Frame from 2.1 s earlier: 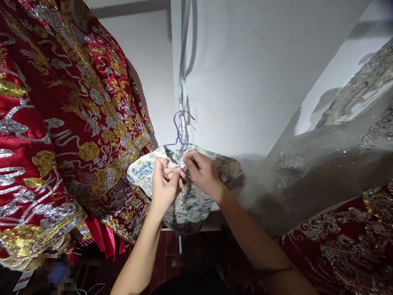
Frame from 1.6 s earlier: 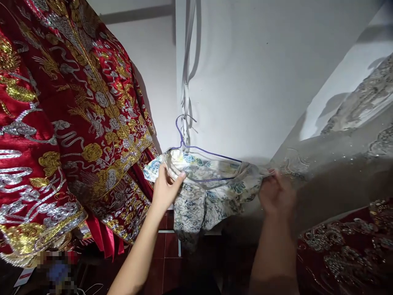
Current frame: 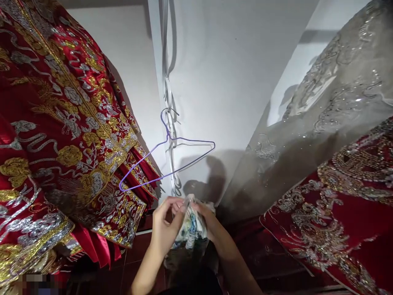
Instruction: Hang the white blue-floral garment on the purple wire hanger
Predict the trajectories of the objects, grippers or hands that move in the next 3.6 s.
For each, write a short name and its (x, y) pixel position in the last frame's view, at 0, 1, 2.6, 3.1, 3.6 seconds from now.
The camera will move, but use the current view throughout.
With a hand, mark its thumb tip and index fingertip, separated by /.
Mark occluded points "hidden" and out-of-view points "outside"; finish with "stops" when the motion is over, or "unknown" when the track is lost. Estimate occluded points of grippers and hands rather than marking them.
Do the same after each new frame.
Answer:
white blue-floral garment: (192, 229) (171, 210) (186, 198) (184, 193) (175, 201)
purple wire hanger: (168, 154) (168, 154) (168, 141) (170, 143) (143, 157)
left hand: (185, 208)/(186, 203) (152, 221)/(155, 224) (135, 151)/(136, 148) (143, 159)/(141, 158) (140, 155)/(144, 151)
right hand: (190, 204)/(185, 210) (182, 168)/(178, 169) (232, 161)/(229, 166) (233, 143)/(210, 151) (227, 198)/(197, 193)

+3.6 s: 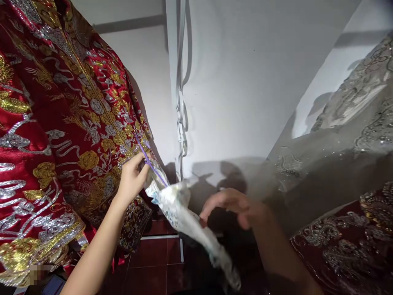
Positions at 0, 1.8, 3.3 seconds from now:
white blue-floral garment: (181, 215) (174, 208) (182, 203)
purple wire hanger: (152, 166) (182, 159) (183, 163)
left hand: (150, 163)/(154, 159) (151, 204)/(151, 200) (187, 228)/(187, 233)
right hand: (238, 223)/(205, 209) (193, 201)/(188, 212) (191, 200)/(189, 213)

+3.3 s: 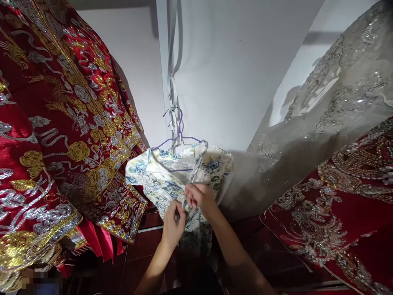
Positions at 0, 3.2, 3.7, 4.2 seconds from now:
white blue-floral garment: (178, 188) (197, 209) (207, 238) (175, 211)
left hand: (184, 210)/(184, 214) (222, 224)/(227, 227) (192, 233)/(191, 236) (146, 213)/(135, 225)

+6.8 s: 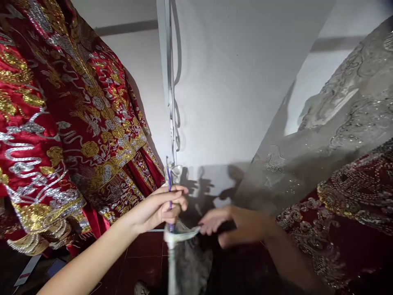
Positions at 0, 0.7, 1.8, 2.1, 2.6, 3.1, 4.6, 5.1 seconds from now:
white blue-floral garment: (186, 258) (176, 198) (179, 189) (174, 189) (183, 191) (178, 180) (192, 211) (197, 231)
purple wire hanger: (171, 201) (158, 140) (171, 146) stops
left hand: (182, 193)/(188, 194) (149, 186)/(152, 179) (184, 219)/(185, 216) (199, 214)/(194, 218) (184, 163)/(171, 165) (179, 156)/(170, 158) (169, 161)/(161, 152) (169, 199)/(175, 210)
right hand: (226, 252)/(202, 230) (206, 146)/(204, 151) (191, 220)/(192, 219) (184, 222)/(183, 230) (180, 211)/(182, 221) (175, 210)/(176, 218) (222, 184)/(224, 187) (202, 187)/(199, 188)

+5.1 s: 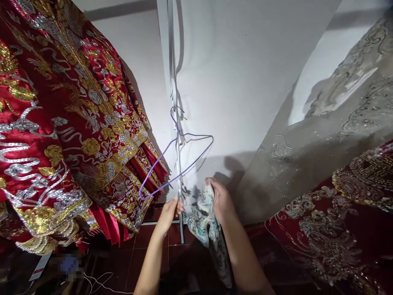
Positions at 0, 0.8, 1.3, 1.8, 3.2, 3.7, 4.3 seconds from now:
white blue-floral garment: (208, 225) (182, 256) (172, 236) (161, 209) (175, 198) (163, 200) (166, 199)
purple wire hanger: (178, 156) (178, 156) (178, 156) (178, 156) (184, 151) (183, 155) (186, 152)
left hand: (176, 194)/(182, 205) (190, 240)/(198, 239) (147, 231)/(158, 216) (138, 194)/(141, 195) (133, 170)/(139, 167) unknown
right hand: (210, 181)/(207, 182) (191, 218)/(183, 210) (188, 219)/(193, 221) unknown

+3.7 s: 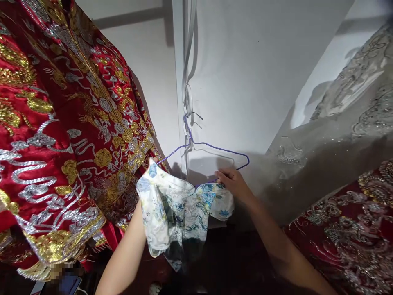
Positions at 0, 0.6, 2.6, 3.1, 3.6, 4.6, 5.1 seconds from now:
white blue-floral garment: (179, 211) (186, 212) (219, 196) (217, 195) (196, 197) (178, 259) (203, 205)
purple wire hanger: (195, 162) (201, 160) (189, 144) (194, 145) (188, 143) (195, 208) (207, 139)
right hand: (216, 172)/(226, 181) (220, 171)/(234, 182) unknown

